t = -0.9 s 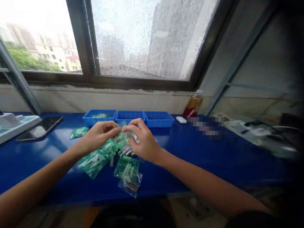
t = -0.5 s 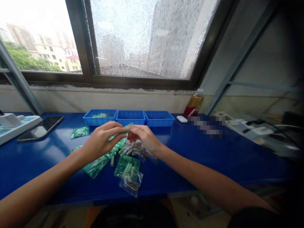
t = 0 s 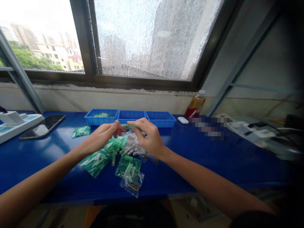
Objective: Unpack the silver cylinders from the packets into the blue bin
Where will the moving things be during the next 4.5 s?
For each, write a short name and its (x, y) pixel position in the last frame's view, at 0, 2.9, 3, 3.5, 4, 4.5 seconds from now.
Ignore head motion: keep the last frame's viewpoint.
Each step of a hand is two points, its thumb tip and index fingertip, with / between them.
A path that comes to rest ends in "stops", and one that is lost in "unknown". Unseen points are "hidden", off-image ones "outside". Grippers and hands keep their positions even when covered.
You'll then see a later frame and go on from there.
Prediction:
green plastic packet: (126, 126) hidden (102, 123) (122, 121) (122, 126) (131, 123)
green packet of cylinders: (128, 166) (130, 166) (130, 158) (134, 158) stops
right hand: (134, 128)/(127, 125) outside/(74, 205) (86, 220)/(85, 191) (132, 120)/(129, 130) (129, 134)/(124, 131) (132, 125)/(129, 129)

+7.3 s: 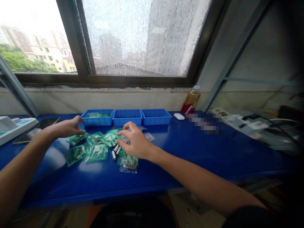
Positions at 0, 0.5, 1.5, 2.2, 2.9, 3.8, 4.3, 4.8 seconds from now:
green plastic packet: (76, 139) (75, 138) (122, 123) (119, 132) (116, 121) (116, 128) (123, 123) (91, 108)
left hand: (85, 132)/(83, 125) (88, 135)/(83, 131) (116, 135)/(119, 130) (116, 132)/(120, 132) (114, 126)/(114, 128) (114, 127)/(116, 130) (119, 131)/(122, 128) (87, 108)/(85, 106)
right hand: (118, 141)/(117, 135) (117, 142)/(117, 138) (124, 125)/(125, 129) (120, 133)/(123, 135) (119, 133)/(118, 130) (131, 134)/(117, 122) (126, 128)/(122, 127) (129, 134)/(119, 126)

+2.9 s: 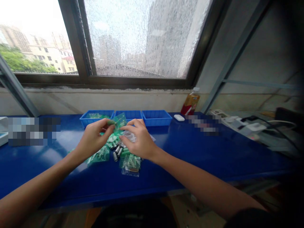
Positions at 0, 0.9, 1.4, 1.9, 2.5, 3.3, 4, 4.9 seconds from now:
green plastic packet: (118, 122) (119, 130) (125, 125) (93, 109) (97, 116) (97, 116) hidden hidden
clear packet of metal parts: (131, 168) (131, 168) (131, 168) (131, 168) (131, 168) (131, 155) (125, 129) (128, 120)
left hand: (116, 128)/(116, 130) (116, 129)/(118, 131) (121, 133)/(124, 130) (89, 109)/(86, 107) (97, 125)/(99, 123) (124, 127)/(125, 120) (126, 122)/(129, 137) (122, 118)/(127, 127)
right hand: (121, 135)/(120, 132) (133, 135)/(119, 123) (128, 129)/(124, 128) (131, 135)/(120, 128) (123, 138)/(122, 135) (129, 151)/(122, 144) (128, 140)/(119, 142) (134, 122)/(133, 122)

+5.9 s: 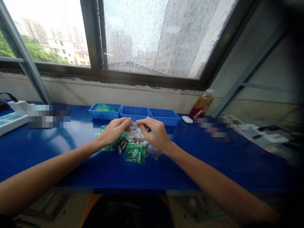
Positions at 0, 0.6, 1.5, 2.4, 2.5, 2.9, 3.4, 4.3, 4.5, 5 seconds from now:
clear packet of metal parts: (134, 123) (144, 112) hidden hidden hidden hidden hidden hidden hidden hidden
small clear plastic packet: hidden hidden (135, 130) (137, 125) (138, 123) (136, 122) (135, 122) (137, 118) (137, 119) (132, 121)
left hand: (131, 119)/(132, 129) (133, 128)/(133, 124) (133, 130)/(133, 132) (132, 127)/(132, 128) (131, 128)/(134, 125) (129, 115)/(133, 129) (130, 121)/(130, 122) (131, 123)/(134, 123) (132, 123)/(133, 123) (130, 120)/(131, 121)
right hand: (141, 124)/(136, 124) (151, 114)/(147, 111) (136, 131)/(137, 133) (139, 120)/(138, 130) (139, 122)/(139, 129) (144, 123)/(139, 122) (139, 121)/(137, 128) (142, 121)/(139, 120) (142, 123)/(140, 124) (135, 133)/(130, 128)

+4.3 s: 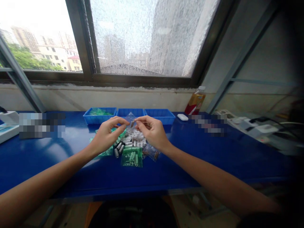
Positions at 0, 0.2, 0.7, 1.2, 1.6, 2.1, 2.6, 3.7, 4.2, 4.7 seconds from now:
small clear plastic packet: (131, 120) (132, 121) (127, 123) (128, 125) (137, 118) (164, 112) hidden hidden hidden hidden
small clear plastic packet: hidden hidden hidden hidden hidden hidden hidden (133, 122) (128, 126) (133, 129)
left hand: (125, 125)/(129, 126) (126, 125)/(128, 125) (125, 123)/(126, 124) (120, 127)/(133, 132) (126, 131)/(135, 129) (127, 140)/(128, 139) (126, 140)/(126, 138) (127, 129)/(130, 128) (130, 127)/(125, 132) (126, 130)/(131, 129)
right hand: (137, 122)/(134, 122) (137, 124)/(135, 126) (130, 136)/(125, 131) (136, 123)/(134, 127) (142, 115)/(143, 118) (162, 108)/(159, 108) (141, 133)/(138, 133) (134, 126)/(132, 129) (139, 130)/(129, 129) (135, 118)/(130, 138)

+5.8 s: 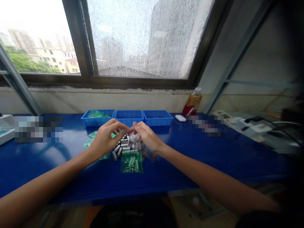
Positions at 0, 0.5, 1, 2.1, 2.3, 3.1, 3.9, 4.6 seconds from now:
small clear plastic packet: (130, 130) (133, 126) (130, 127) (139, 119) (160, 106) hidden hidden hidden
small clear plastic packet: hidden hidden hidden hidden hidden (129, 131) (127, 130) (131, 126)
left hand: (125, 132)/(128, 130) (128, 128)/(130, 135) (126, 132)/(125, 132) (129, 138)/(133, 131) (130, 142)/(131, 135) (122, 131)/(123, 132) (124, 125)/(127, 134) (123, 130)/(127, 131)
right hand: (133, 122)/(130, 134) (137, 125)/(135, 126) (133, 125)/(133, 134) (142, 118)/(142, 121) (159, 108)/(159, 106) (132, 126)/(134, 131) (133, 132)/(131, 135) (133, 129)/(131, 132)

